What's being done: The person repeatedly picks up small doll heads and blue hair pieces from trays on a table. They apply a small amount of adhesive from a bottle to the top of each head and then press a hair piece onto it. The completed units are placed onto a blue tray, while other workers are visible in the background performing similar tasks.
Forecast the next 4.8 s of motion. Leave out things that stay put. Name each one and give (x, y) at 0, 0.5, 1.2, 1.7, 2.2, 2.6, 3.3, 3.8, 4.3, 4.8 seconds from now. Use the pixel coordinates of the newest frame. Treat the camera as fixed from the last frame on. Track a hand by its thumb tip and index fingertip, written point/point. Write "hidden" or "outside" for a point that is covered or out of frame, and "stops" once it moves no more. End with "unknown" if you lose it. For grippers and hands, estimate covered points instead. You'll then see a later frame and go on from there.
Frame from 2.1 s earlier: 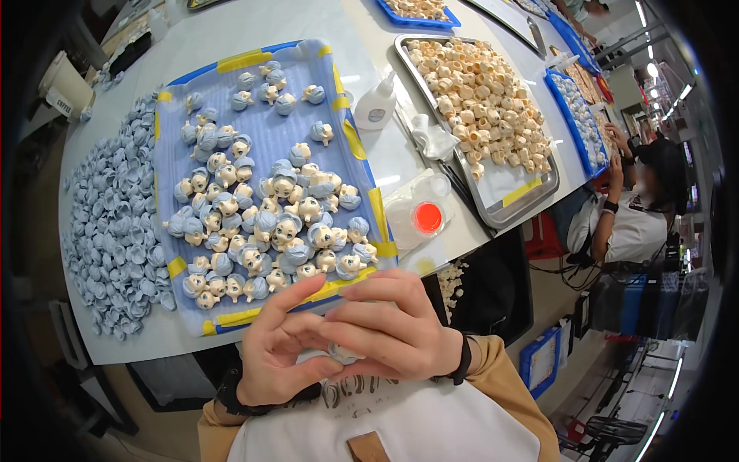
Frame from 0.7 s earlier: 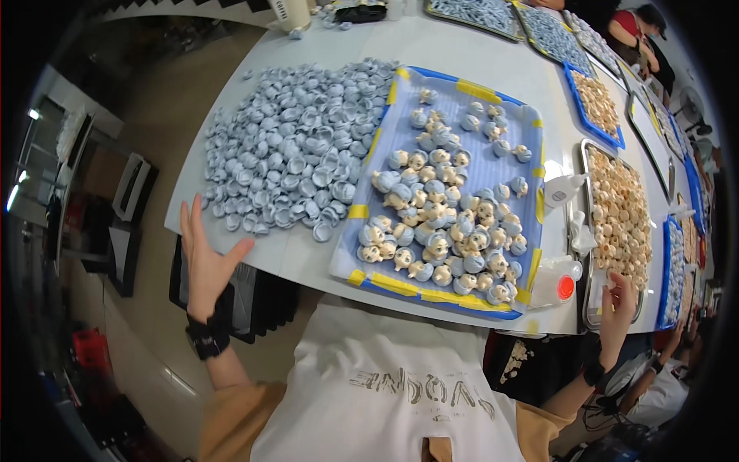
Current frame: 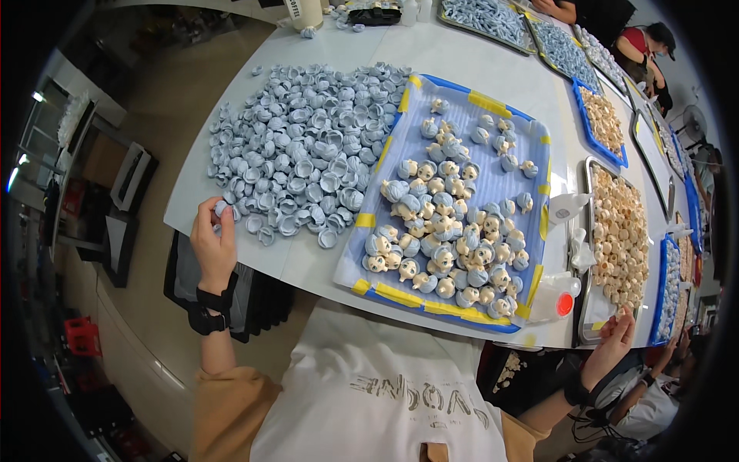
cream doll head: (621, 314) (619, 315) (621, 339) (584, 336) (567, 309) (567, 312) (503, 354) (476, 348) (469, 344) (468, 342)
blue doll hair piece: (222, 209) (211, 209) (191, 209) (449, 331) (464, 333) (460, 328) (474, 336) (467, 344) (460, 341) (462, 347)
blue doll hair piece: hidden hidden (200, 248) (422, 321) (427, 334) (422, 328) (437, 329) (429, 336) hidden hidden
blue doll hair piece: hidden hidden hidden (418, 327) hidden hidden (436, 341) (431, 352) (438, 347) (435, 346)
left hand: (226, 209)/(220, 198) (213, 207)/(211, 194) (189, 213)/(199, 194) (446, 346)/(458, 309) (458, 345)/(473, 321) (452, 339)/(467, 312) (469, 355)/(479, 320) (458, 366)/(471, 321) (463, 359)/(482, 314) (463, 360)/(484, 321)
right hand: (626, 316)/(624, 306) (620, 324)/(626, 307) (625, 348)/(628, 334) (575, 346)/(594, 325) (564, 321)/(576, 302) (564, 320)/(575, 306) (494, 366)/(522, 343) (470, 369)/(492, 332) (455, 356)/(476, 328) (449, 364)/(469, 330)

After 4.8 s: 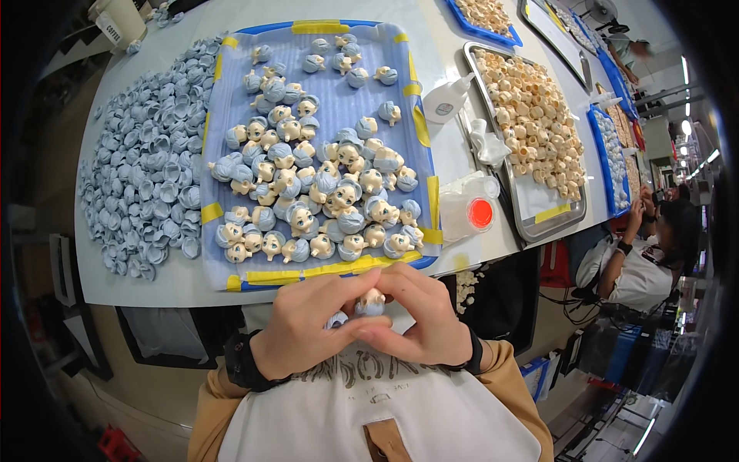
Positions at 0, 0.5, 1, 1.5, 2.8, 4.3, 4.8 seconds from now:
blue doll hair piece: (368, 308) (358, 305) (361, 304) (353, 301) hidden hidden hidden
left hand: (379, 321)/(379, 273) (369, 320)/(369, 271) (367, 310)/(369, 277) (360, 307)/(365, 275) (363, 350)/(368, 329) (387, 307)/(395, 323) (384, 311)/(388, 321)
right hand: (364, 332)/(368, 288) (364, 326)/(362, 277) (366, 319)/(367, 264) (375, 327)/(370, 268) (391, 354)/(392, 309) (395, 319)/(406, 302) (392, 336)/(400, 314)

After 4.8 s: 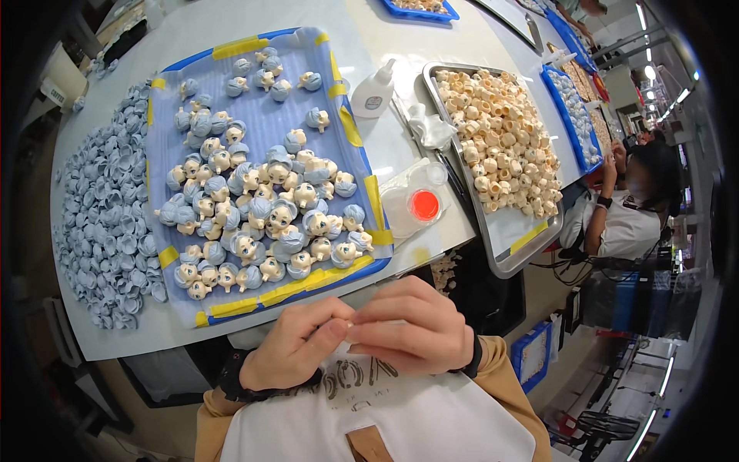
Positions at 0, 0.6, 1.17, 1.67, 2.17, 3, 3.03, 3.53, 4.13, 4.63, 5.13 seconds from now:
cream doll head: (349, 327) (446, 210) (441, 214) (369, 318) (349, 324) (236, 274) (222, 266) hidden hidden hidden hidden
blue doll hair piece: hidden (329, 325) (318, 305) (340, 311) (335, 322) (250, 276) (234, 268) hidden hidden hidden hidden
cream doll head: hidden hidden hidden hidden hidden hidden hidden (541, 218) (346, 352) (443, 207) (441, 210)
blue doll hair piece: hidden (299, 336) (290, 328) (295, 330) (289, 335) (208, 313) (195, 306) (314, 354) (319, 341) (329, 330) (321, 313)
left hand: (343, 323)/(354, 330) (331, 330)/(350, 296) (323, 328)/(326, 268) (339, 332)/(338, 285) (344, 340)/(334, 286) (244, 289)/(210, 242) (226, 275)/(187, 232) (329, 363)/(350, 334) (338, 357)/(347, 346) (333, 345)/(346, 301) (319, 340)/(320, 287)
right hand: (357, 346)/(355, 326) (451, 220)/(455, 196) (448, 224)/(455, 207) (380, 325)/(374, 307) (357, 342)/(347, 309) (485, 254)/(496, 217) (516, 220)/(525, 197) (541, 224)/(550, 213) (355, 359)/(341, 333) (449, 217)/(453, 190) (444, 220)/(450, 202)

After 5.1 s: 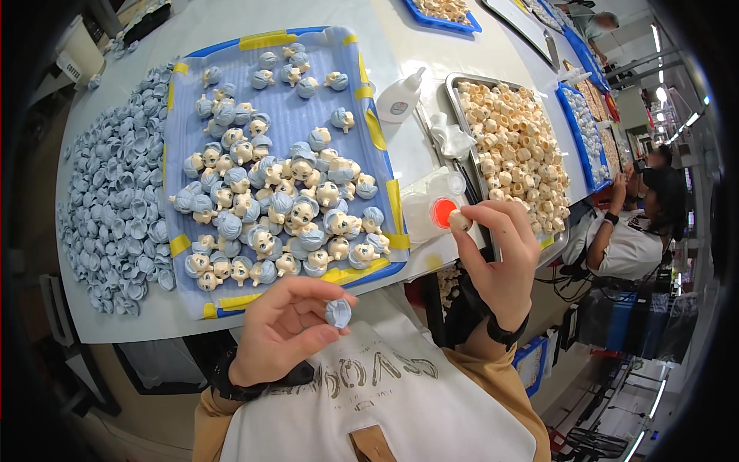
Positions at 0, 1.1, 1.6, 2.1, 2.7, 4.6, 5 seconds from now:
cream doll head: (460, 219) (344, 318) (340, 311) (357, 324) (364, 335) hidden hidden
blue doll hair piece: (337, 313) (336, 311) (335, 302) (343, 320) (347, 334) hidden hidden
left hand: (333, 340)/(338, 286) (333, 324)/(355, 295) (352, 324)/(347, 281) (349, 342)/(351, 294) (350, 356)/(360, 306) (233, 315)/(184, 253) (123, 305)/(92, 293)
right hand: (462, 230)/(470, 212) (368, 334)/(346, 308) (362, 332)/(354, 320) (370, 330)/(366, 316) (377, 340)/(371, 326) (382, 311)/(397, 257) (385, 311)/(384, 277)

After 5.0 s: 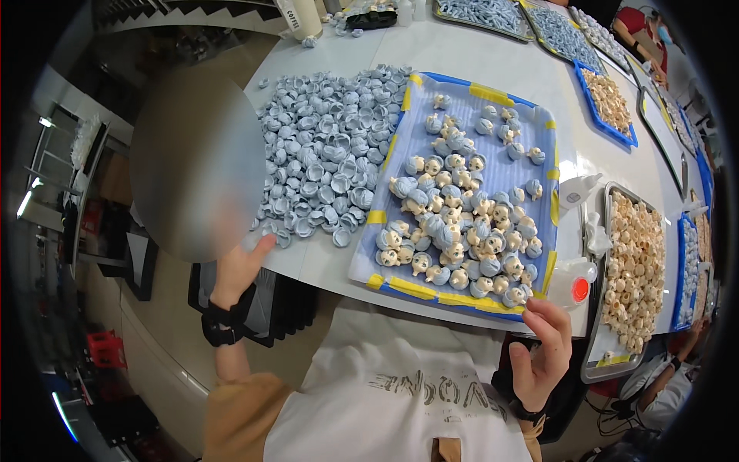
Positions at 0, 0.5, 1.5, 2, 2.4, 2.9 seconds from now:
cream doll head: hidden hidden (528, 355) (554, 342) (588, 298) (586, 300)
blue doll hair piece: hidden hidden (445, 326) (471, 334) (477, 325) (479, 344)
bunch of blue hair pieces: hidden (234, 216) (422, 330) (445, 324) (443, 319) (443, 329)
left hand: (265, 229)/(241, 201) (247, 213)/(235, 201) (447, 314)/(459, 338) (474, 347)/(486, 323) (472, 338)/(481, 310) (471, 362)/(486, 327)
right hand: (513, 344)/(530, 314) (539, 358)/(554, 340) (520, 371)/(531, 346) (545, 349)/(564, 326) (586, 306)/(597, 288) (582, 312)/(594, 298)

